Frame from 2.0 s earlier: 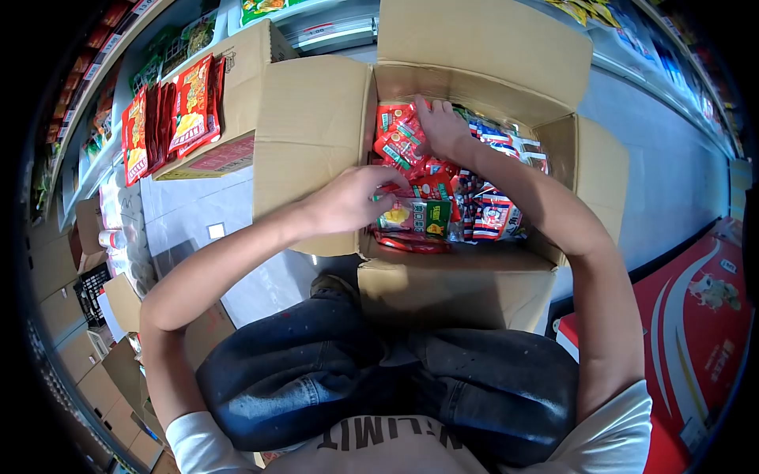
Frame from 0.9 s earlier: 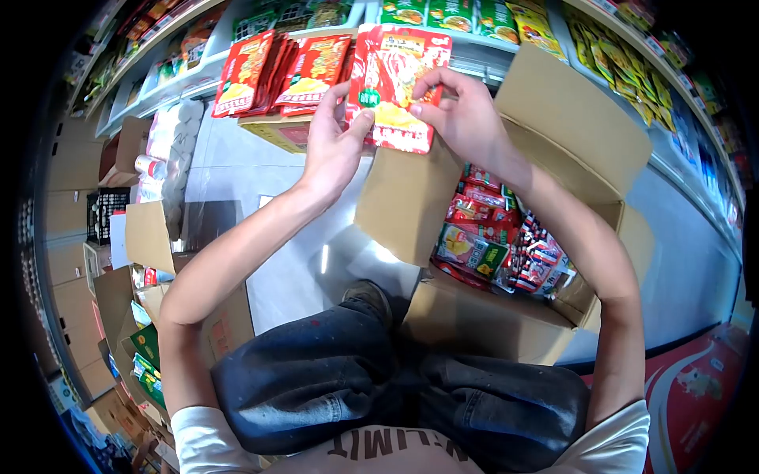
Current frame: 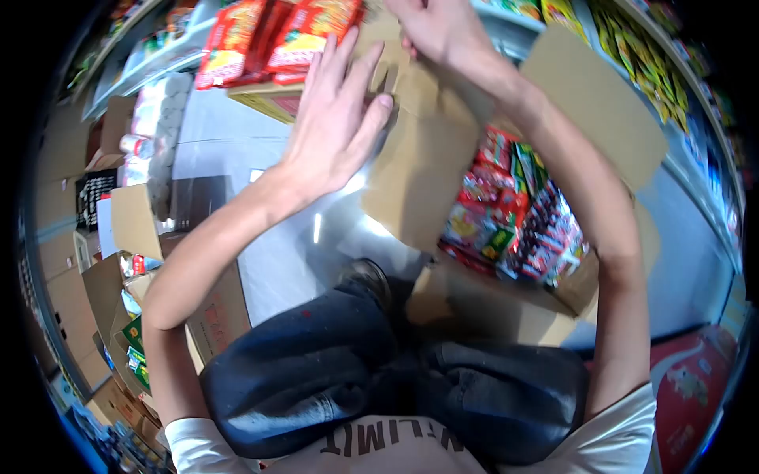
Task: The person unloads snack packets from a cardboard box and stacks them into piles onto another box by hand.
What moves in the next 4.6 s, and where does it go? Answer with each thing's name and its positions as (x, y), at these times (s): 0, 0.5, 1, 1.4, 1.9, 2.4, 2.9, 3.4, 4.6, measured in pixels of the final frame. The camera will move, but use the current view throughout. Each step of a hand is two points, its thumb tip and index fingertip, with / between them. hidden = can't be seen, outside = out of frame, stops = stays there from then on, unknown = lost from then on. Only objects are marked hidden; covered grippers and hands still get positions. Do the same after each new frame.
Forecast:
red snack packet: hidden (489, 197) (512, 138) (449, 92) (332, 12) (308, 30) stops
red snack packet: hidden hidden hidden hidden hidden hidden hidden (477, 184) (391, 60)
left hand: (383, 100)/(380, 45) (488, 230)/(501, 214) (516, 169)/(516, 145) (455, 109)/(449, 86) (318, 65)/(312, 30) (344, 97)/(330, 47) (491, 193)/(508, 169) (464, 206)/(483, 190) (368, 85)/(363, 59)
right hand: outside (501, 225)/(503, 214) (569, 116)/(559, 128) (500, 93)/(498, 98) (331, 1)/(338, 6) (326, 27)/(346, 38) (516, 68)/(518, 92) (484, 199)/(493, 190) (428, 20)/(437, 6)

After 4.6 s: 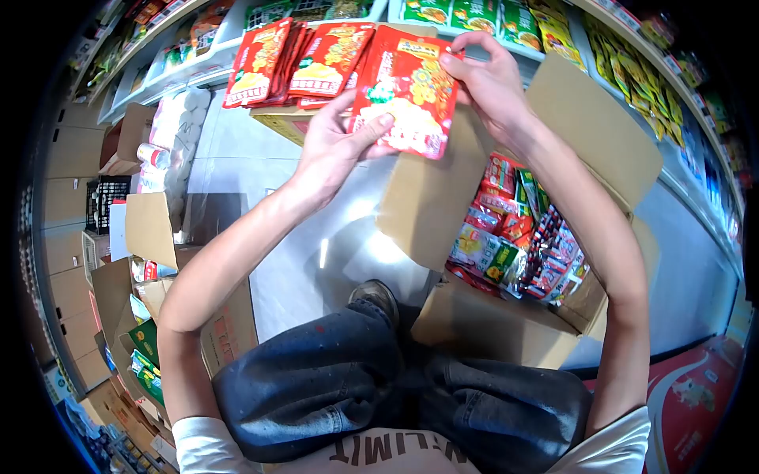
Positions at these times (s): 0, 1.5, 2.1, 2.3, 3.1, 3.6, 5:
red snack packet: (407, 92) (329, 56) (329, 56) (329, 56) (329, 56) (329, 56) hidden
red snack packet: hidden (481, 191) (496, 201) (514, 184) (462, 151) (415, 163) (349, 63)
left hand: (390, 115)/(383, 91) (475, 220)/(477, 205) (447, 239)/(462, 217) (461, 233)/(476, 208) (421, 167)/(431, 134) (383, 121)/(407, 124) (388, 29)/outside
right hand: (441, 57)/(449, 43) (500, 205)/(500, 190) (493, 204)/(496, 195) (535, 176)/(540, 174) (540, 182)/(548, 156) (447, 213)/(454, 199) (499, 67)/(515, 86)

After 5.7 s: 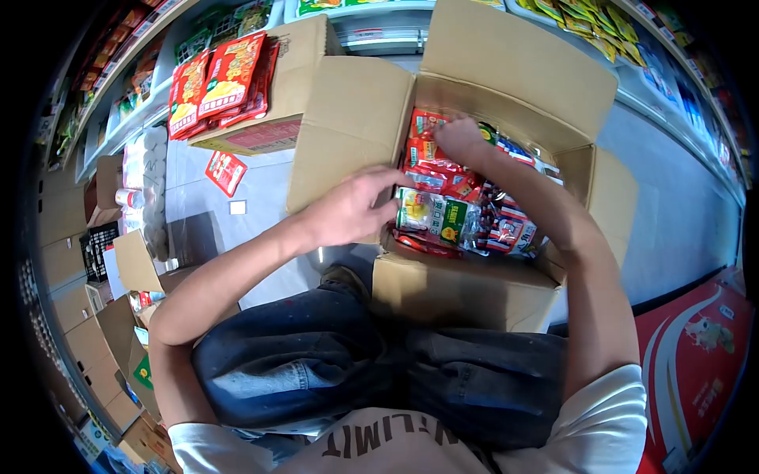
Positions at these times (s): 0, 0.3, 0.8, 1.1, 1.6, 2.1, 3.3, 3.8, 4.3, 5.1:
red snack packet: (432, 133) (453, 102) (367, 124) (316, 74) (301, 57) (300, 71) (297, 66) stops
red snack packet: hidden hidden hidden hidden hidden hidden hidden (425, 157) (428, 155) (444, 149)
left hand: (395, 208)/(409, 184) (382, 157)/(383, 142) (340, 151)/(343, 129) (303, 130)/(277, 100) (320, 153)/(299, 102) (348, 137)/(329, 91) (405, 228)/(418, 215) (376, 224)/(391, 213) (376, 225)/(392, 216) (377, 197)/(390, 169)
right hand: (439, 148)/(443, 135) (476, 91)/(463, 94) (401, 64)/(391, 81) (342, 9)/(343, 25) (308, 12)/(312, 21) (304, 26)/(311, 34) (447, 174)/(426, 135) (443, 173)/(412, 141) (451, 175)/(416, 150) (466, 132)/(456, 126)

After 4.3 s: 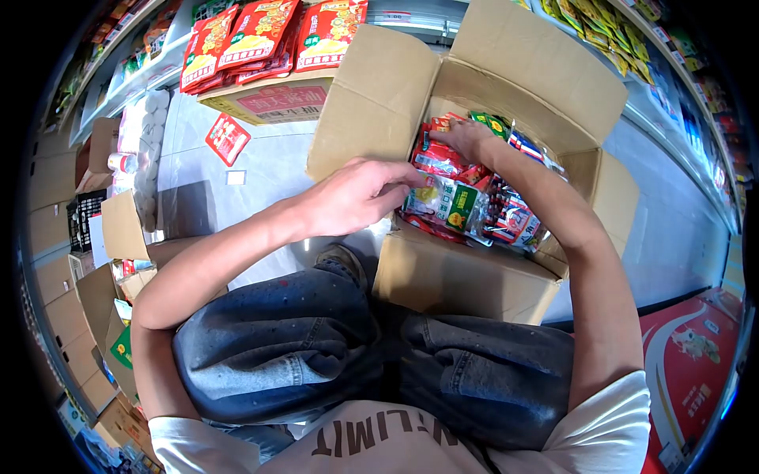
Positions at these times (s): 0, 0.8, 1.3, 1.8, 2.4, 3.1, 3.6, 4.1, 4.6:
red snack packet: (442, 140) (463, 132) (455, 107) (401, 54) outside (338, 23) (326, 19) (328, 29) (328, 29)
left hand: (404, 191)/(419, 184) (409, 161)/(422, 137) (421, 110)/(430, 102) (363, 75)/(405, 87) (375, 81)/(359, 42) (374, 87)/(366, 37) (372, 62)/(347, 19) (427, 196)/(448, 183) (408, 239)/(423, 228)
right hand: (463, 161)/(431, 134) (485, 119)/(477, 112) (506, 80)/(474, 34) (422, 52)/(409, 26) outside outside outside (453, 128)/(459, 131) (437, 168)/(443, 158)

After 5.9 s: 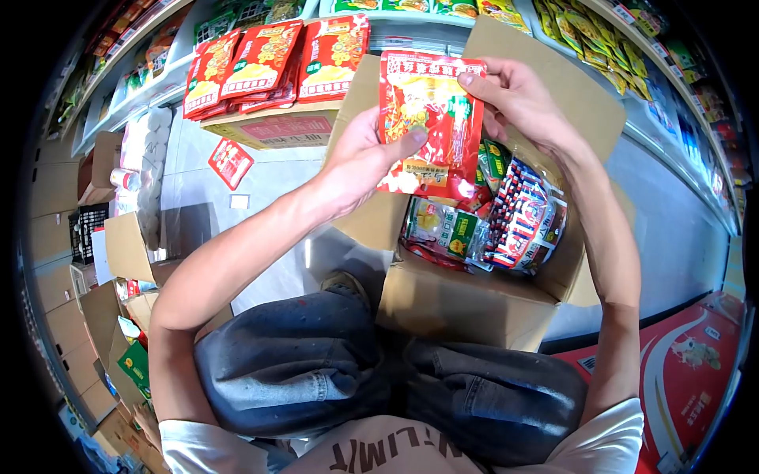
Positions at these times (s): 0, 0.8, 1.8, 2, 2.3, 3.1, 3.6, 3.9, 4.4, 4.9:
red snack packet: (431, 124) (295, 33) (338, 19) (339, 13) (339, 38) (326, 58) stops
red snack packet: hidden hidden hidden hidden hidden hidden (440, 171) (440, 175) (444, 174) (480, 145)
left hand: (427, 133)/(432, 115) (284, 42)/(290, 42) (297, 24)/(301, 2) (308, 40)/(319, 25) (366, 82)/(362, 52) (401, 123)/(396, 76) (427, 224)/(446, 207) (421, 219)/(431, 205) (411, 224)/(412, 214) (438, 206)/(454, 155)
right hand: (461, 79)/(454, 87) (356, 40)/(346, 41) (364, 14)/(368, 14) (363, 12)/(371, 12) (366, 22)/(370, 25) (409, 25)/(409, 33) (460, 189)/(445, 158) (452, 181)/(437, 148) (459, 184)/(447, 159) (491, 135)/(484, 117)

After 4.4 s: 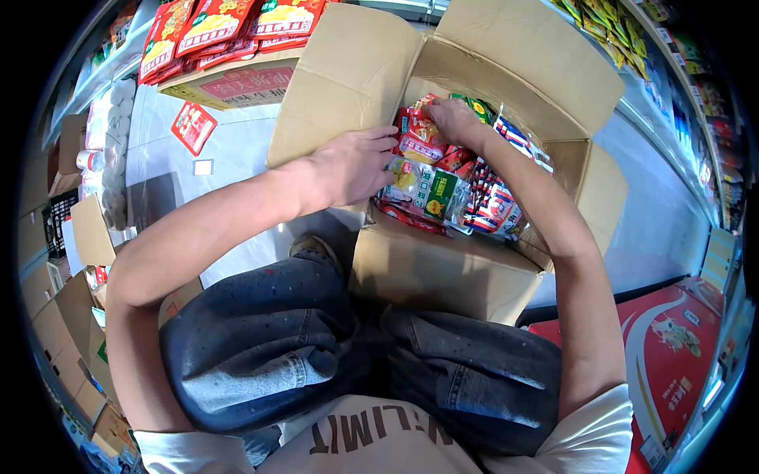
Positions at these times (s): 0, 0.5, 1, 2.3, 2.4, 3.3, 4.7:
red snack packet: (422, 130) (464, 99) outside outside outside outside outside
red snack packet: hidden hidden hidden hidden hidden (418, 138) (454, 116)
left hand: (384, 183)/(386, 172) (416, 162)/(437, 106) outside (380, 97)/(386, 81) (424, 130)/(428, 114) (441, 272)/(439, 257) (411, 90)/(421, 67)
right hand: (439, 141)/(425, 114) (478, 87)/(471, 68) outside outside outside (424, 151)/(426, 144) (482, 157)/(473, 137)

